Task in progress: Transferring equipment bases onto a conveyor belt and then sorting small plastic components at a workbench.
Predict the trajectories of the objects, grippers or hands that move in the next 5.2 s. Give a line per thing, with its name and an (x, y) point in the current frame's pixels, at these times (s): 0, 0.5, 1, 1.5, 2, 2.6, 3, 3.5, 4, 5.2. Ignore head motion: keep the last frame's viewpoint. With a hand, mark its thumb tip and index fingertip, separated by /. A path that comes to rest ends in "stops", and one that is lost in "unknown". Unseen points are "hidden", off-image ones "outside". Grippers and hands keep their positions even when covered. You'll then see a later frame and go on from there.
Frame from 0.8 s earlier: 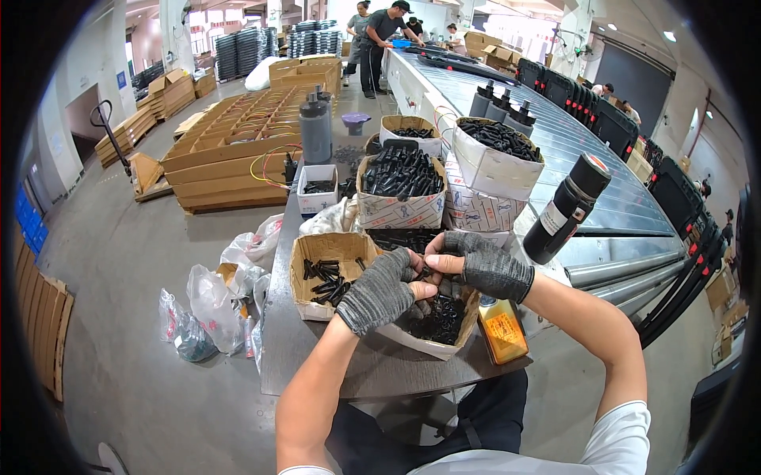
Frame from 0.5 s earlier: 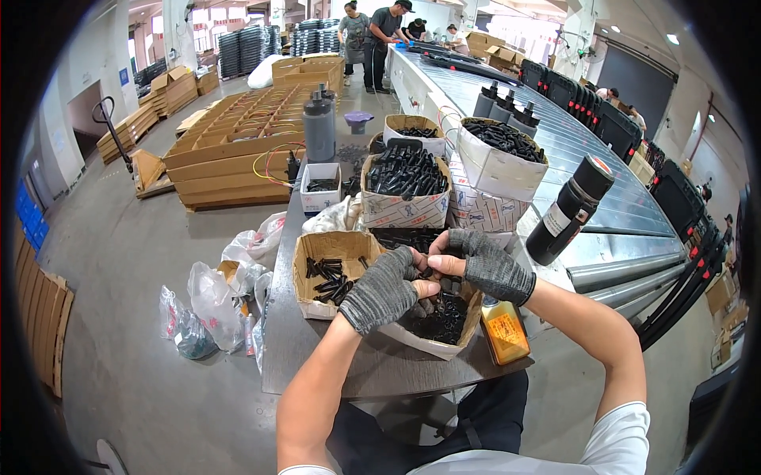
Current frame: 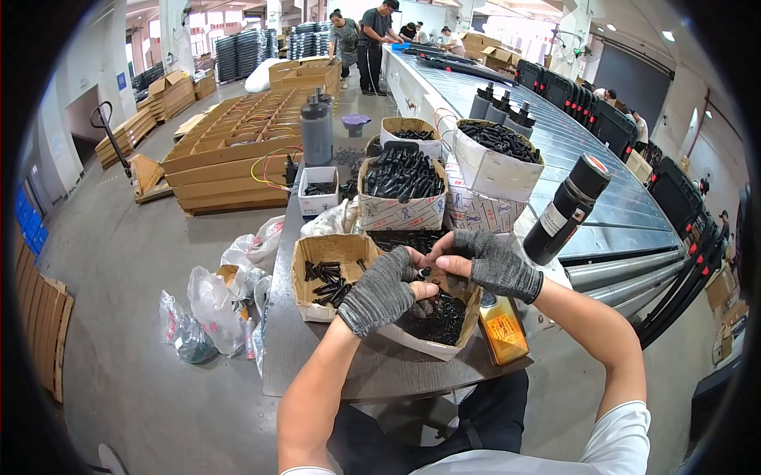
small black plastic pin: (423, 273) (425, 268) (418, 268) (423, 264) (428, 260) (428, 250) (435, 156) hidden hidden hidden
left hand: (437, 290)/(425, 268) (434, 283)/(422, 262) (435, 284)/(426, 260) (443, 282)/(432, 256) (436, 272)/(431, 256) (428, 259)/(430, 248) (435, 263)/(433, 252) (439, 271)/(436, 258) (359, 235)/(355, 228) (348, 274)/(347, 267)
right hand: (443, 267)/(436, 263) (432, 278)/(426, 259) (433, 270)/(428, 261) (439, 265)/(432, 255) (438, 255)/(434, 246) (446, 250)/(439, 240) (442, 147)/(431, 146) (425, 158)/(419, 151) (415, 145)/(409, 135) (446, 308)/(443, 300)

